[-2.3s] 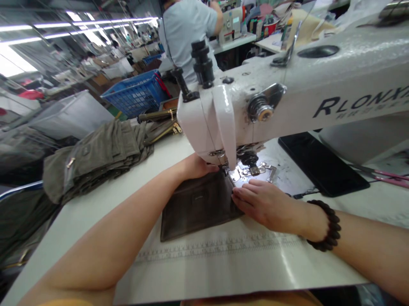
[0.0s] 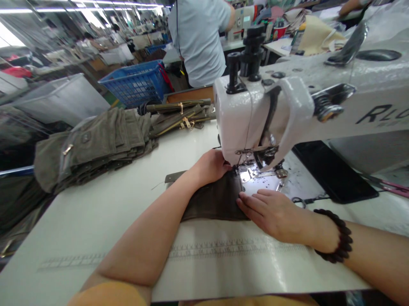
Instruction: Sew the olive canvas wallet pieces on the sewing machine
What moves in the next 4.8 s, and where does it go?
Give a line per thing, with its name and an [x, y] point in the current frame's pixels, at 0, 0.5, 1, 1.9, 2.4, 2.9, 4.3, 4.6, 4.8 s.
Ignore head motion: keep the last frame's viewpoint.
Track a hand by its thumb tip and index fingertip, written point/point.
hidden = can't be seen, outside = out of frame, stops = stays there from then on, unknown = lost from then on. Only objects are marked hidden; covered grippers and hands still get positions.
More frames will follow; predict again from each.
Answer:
olive canvas wallet piece with label and zipper: [208, 196] [209, 190] [207, 183] [205, 185] [206, 184] [206, 184] [202, 159] stops
left hand: [229, 165]/[233, 162] [226, 158]/[228, 158] [232, 187]/[232, 175] [235, 194]/[241, 194] [242, 207]/[241, 203] [244, 207]/[240, 206] [232, 178]/[235, 175] stops
right hand: [252, 211]/[238, 203] [250, 197]/[238, 193] [267, 199]/[253, 188] [254, 204]/[254, 200] [254, 204]/[254, 202] [252, 207]/[259, 210] [250, 195]/[245, 190] stops

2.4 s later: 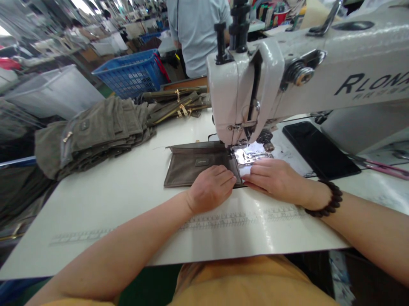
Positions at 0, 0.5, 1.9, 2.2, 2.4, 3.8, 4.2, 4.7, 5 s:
olive canvas wallet piece with label and zipper: [201, 166] [201, 166] [198, 144] [198, 143] [198, 144] [215, 191] hidden hidden hidden
left hand: [235, 185]/[235, 182] [237, 185]/[233, 185] [226, 162]/[229, 159] [226, 161]/[229, 159] [226, 160]/[229, 159] [233, 207]/[234, 181] unknown
right hand: [246, 181]/[246, 181] [244, 184]/[251, 188] [243, 175]/[239, 172] [243, 175]/[238, 171] [243, 175]/[239, 172] [248, 180]/[249, 183] unknown

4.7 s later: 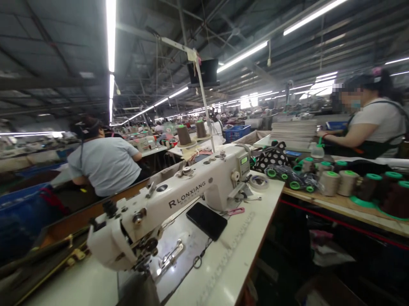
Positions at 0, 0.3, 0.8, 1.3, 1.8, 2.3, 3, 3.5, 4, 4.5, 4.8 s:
olive canvas wallet piece with label and zipper: hidden hidden outside outside outside outside outside outside [119, 299] [116, 280] [113, 278]

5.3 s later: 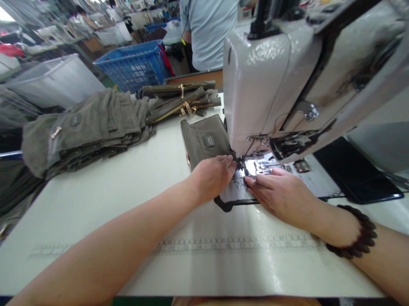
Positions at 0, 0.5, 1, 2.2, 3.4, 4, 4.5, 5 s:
olive canvas wallet piece with label and zipper: [208, 146] [200, 157] [201, 193] [206, 201] [204, 164] [204, 168] [203, 165] [203, 162]
left hand: [230, 173]/[233, 166] [232, 178]/[235, 173] [237, 230]/[240, 200] [243, 219]/[251, 205] [227, 176]/[241, 169] [235, 188]/[240, 184] [238, 181]/[242, 179] [238, 175]/[240, 174]
right hand: [251, 189]/[248, 185] [250, 189]/[247, 186] [263, 214]/[255, 196] [267, 216]/[263, 218] [258, 177]/[258, 177] [257, 183]/[252, 184] [257, 176]/[251, 177] [257, 169]/[249, 170]

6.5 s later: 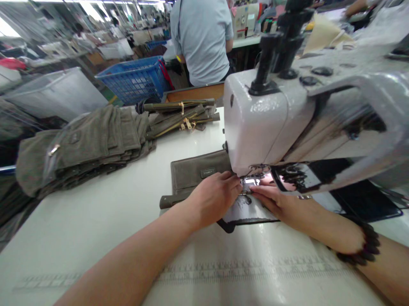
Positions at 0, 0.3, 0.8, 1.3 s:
olive canvas wallet piece with label and zipper: [204, 178] [205, 178] [203, 190] [194, 224]
left hand: [238, 195]/[242, 192] [239, 194]/[242, 191] [231, 207]/[240, 200] [225, 260]/[234, 244]
right hand: [259, 189]/[251, 192] [258, 190]/[252, 192] [266, 228]/[252, 218] [269, 260]/[254, 241]

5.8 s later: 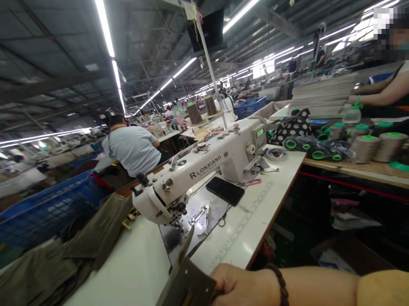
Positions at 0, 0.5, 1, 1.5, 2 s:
olive canvas wallet piece with label and zipper: [185, 285] [187, 277] [179, 296] outside outside
right hand: outside [212, 304]/outside [196, 295]/[172, 303] outside outside

